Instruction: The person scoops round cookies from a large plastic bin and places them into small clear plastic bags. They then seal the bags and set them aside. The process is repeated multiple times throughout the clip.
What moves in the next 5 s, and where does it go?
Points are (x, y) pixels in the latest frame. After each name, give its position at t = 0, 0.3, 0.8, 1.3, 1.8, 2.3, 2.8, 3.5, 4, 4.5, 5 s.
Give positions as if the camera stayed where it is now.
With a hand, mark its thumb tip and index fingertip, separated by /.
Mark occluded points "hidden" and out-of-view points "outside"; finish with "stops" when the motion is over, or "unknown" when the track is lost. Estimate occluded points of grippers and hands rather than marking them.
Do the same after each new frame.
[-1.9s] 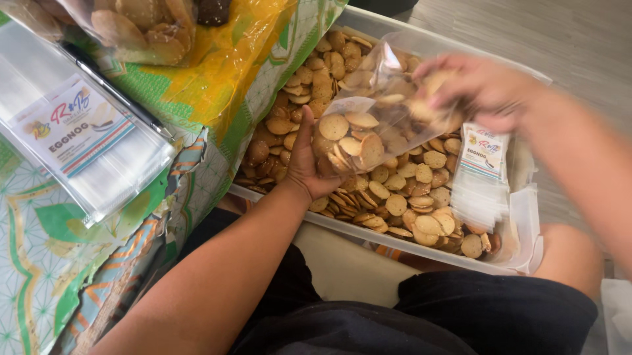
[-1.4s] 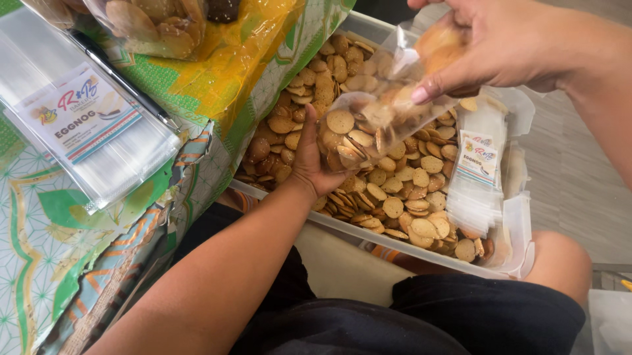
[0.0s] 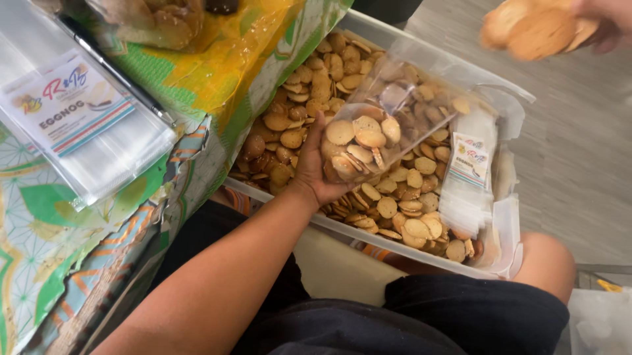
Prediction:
clear plastic cookie bag with label: (387, 118) (389, 140) (402, 156) (407, 156) (396, 149) (402, 154) (395, 137) (393, 141) (394, 143) (402, 153) (402, 155)
left hand: (318, 112)/(371, 122) (320, 112)/(378, 121) (349, 132)/(384, 139) (337, 123)/(389, 140) (336, 123)/(381, 138) (330, 121)/(375, 130) (328, 120)/(376, 131) (333, 122)/(373, 129) (329, 121)/(373, 127) (317, 118)/(373, 129) (325, 120)/(377, 137)
right hand: (522, 63)/(516, 54) (446, 124)/(429, 114) (408, 184)/(414, 177) (408, 153)/(397, 150) (369, 152)/(365, 147) (379, 145)/(378, 155) (389, 133)/(382, 136) (382, 131)/(385, 134) (394, 123)/(389, 125) (386, 139)/(382, 152) (378, 159)/(364, 153)

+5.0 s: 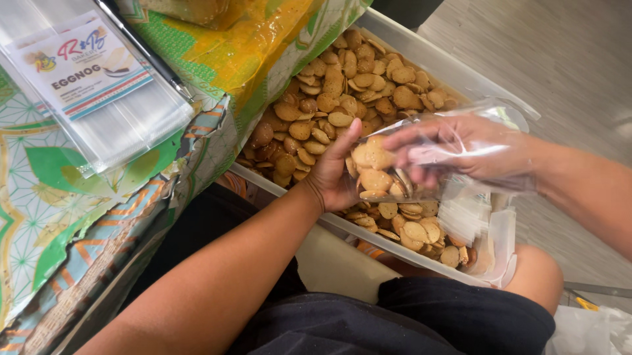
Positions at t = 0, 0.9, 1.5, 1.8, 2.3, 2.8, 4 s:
clear plastic cookie bag with label: (425, 158) (415, 146) (421, 151) (424, 158) (418, 156) (412, 152) (424, 149)
left hand: (351, 114)/(400, 137) (356, 118)/(403, 138) (360, 120)/(403, 140) (362, 121)/(407, 143) (352, 116)/(406, 148) (345, 110)/(403, 138) (358, 118)/(411, 145)
right hand: (404, 159)/(387, 152) (425, 151)/(413, 137) (423, 160)/(423, 155) (406, 171)/(421, 155) (399, 151)/(390, 140) (402, 154)/(387, 142) (426, 139)/(431, 129)

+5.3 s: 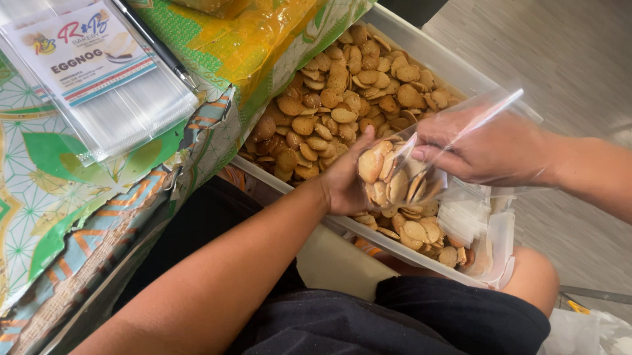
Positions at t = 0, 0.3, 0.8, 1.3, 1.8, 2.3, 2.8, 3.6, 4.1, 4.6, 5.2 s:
clear plastic cookie bag with label: (434, 158) (434, 170) (430, 173) (431, 174) (432, 171) (429, 165) (431, 173) (428, 166) (431, 160) stops
left hand: (366, 123)/(413, 155) (357, 113)/(416, 148) (369, 126)/(412, 146) (356, 115)/(417, 152) (354, 118)/(412, 155) (359, 118)/(412, 149) (354, 120)/(410, 158) (369, 127)/(406, 148) (354, 121)/(385, 125) (370, 129)/(399, 128) (365, 122)/(399, 137)
right hand: (416, 159)/(432, 152) (425, 182)/(404, 165) (433, 171)/(428, 175) (413, 154)/(407, 172) (406, 167)/(415, 175) (395, 175)/(406, 174) (408, 167)/(403, 162) (395, 162)/(399, 158) (427, 132)/(411, 137) (424, 146)/(419, 142) (406, 166)/(410, 174)

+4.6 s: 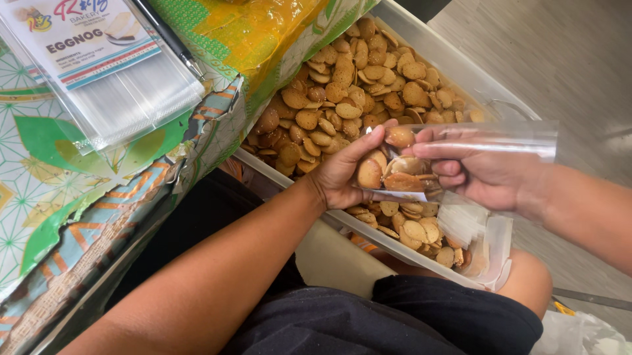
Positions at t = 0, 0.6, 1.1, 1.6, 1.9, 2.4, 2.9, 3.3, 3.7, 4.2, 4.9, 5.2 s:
left hand: (377, 127)/(405, 127) (372, 120)/(405, 137) (366, 114)/(408, 131) (359, 112)/(416, 137) (369, 117)/(414, 137) (373, 118)/(414, 144) (365, 114)/(415, 142) (381, 131)/(413, 138) (374, 124)/(411, 141) (374, 124)/(412, 144) (364, 116)/(417, 147) (368, 119)/(415, 150)
right hand: (429, 147)/(425, 142) (412, 167)/(414, 175) (423, 155)/(433, 151) (423, 141)/(427, 138) (435, 165)/(407, 141) (416, 176)/(415, 171) (419, 152)/(418, 161) (414, 139)/(414, 165) (416, 167)/(422, 168) (448, 155)/(460, 152) (436, 167)/(423, 148) (428, 172)/(410, 153)

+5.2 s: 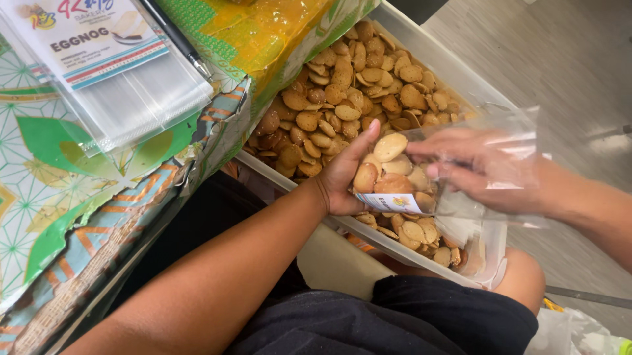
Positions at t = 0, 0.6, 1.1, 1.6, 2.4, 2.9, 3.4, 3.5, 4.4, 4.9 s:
clear plastic cookie bag with label: (436, 170) (436, 169) (436, 168) (438, 170) (438, 153) (444, 181) (449, 191) (452, 192) (442, 173) (437, 178)
left hand: (372, 120)/(418, 151) (383, 123)/(418, 152) (387, 131)/(417, 152) (384, 129)/(416, 148) (377, 123)/(411, 140) (385, 132)/(413, 138) (392, 140)/(417, 142) (390, 141)/(417, 141) (393, 141)/(421, 146) (393, 134)/(419, 160)
right hand: (432, 173)/(413, 154) (410, 177)/(419, 165) (417, 153)/(415, 164) (431, 163)/(424, 146) (428, 177)/(401, 153) (438, 175)/(426, 155) (449, 177)/(443, 175) (448, 183)/(439, 181) (434, 142)/(421, 148) (413, 193)/(427, 184)

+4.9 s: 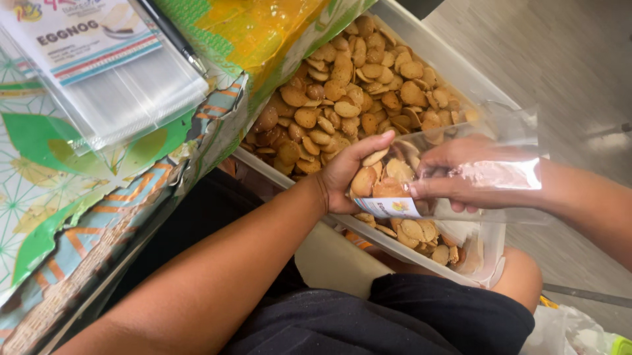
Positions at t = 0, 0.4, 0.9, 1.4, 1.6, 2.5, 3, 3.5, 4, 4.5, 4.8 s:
clear plastic cookie bag with label: (436, 176) (437, 182) (442, 171) (430, 160) (438, 163) (432, 163) (434, 162) (433, 159) (428, 154) (448, 155) (455, 152)
left hand: (391, 130)/(418, 157) (394, 134)/(413, 162) (392, 130)/(418, 155) (382, 125)/(410, 144) (382, 123)/(413, 144) (387, 126)/(417, 155) (385, 127)/(414, 152) (382, 122)/(413, 148) (379, 120)/(419, 151) (393, 108)/(438, 145) (400, 108)/(442, 141)
right hand: (411, 191)/(426, 182) (401, 182)/(415, 184) (431, 173)/(425, 168) (447, 174)/(433, 159) (461, 155)/(446, 146) (416, 176)/(426, 182) (426, 168)/(435, 175) (408, 151)/(420, 170) (407, 175)/(417, 184) (467, 149)/(461, 156) (516, 163)/(517, 163)

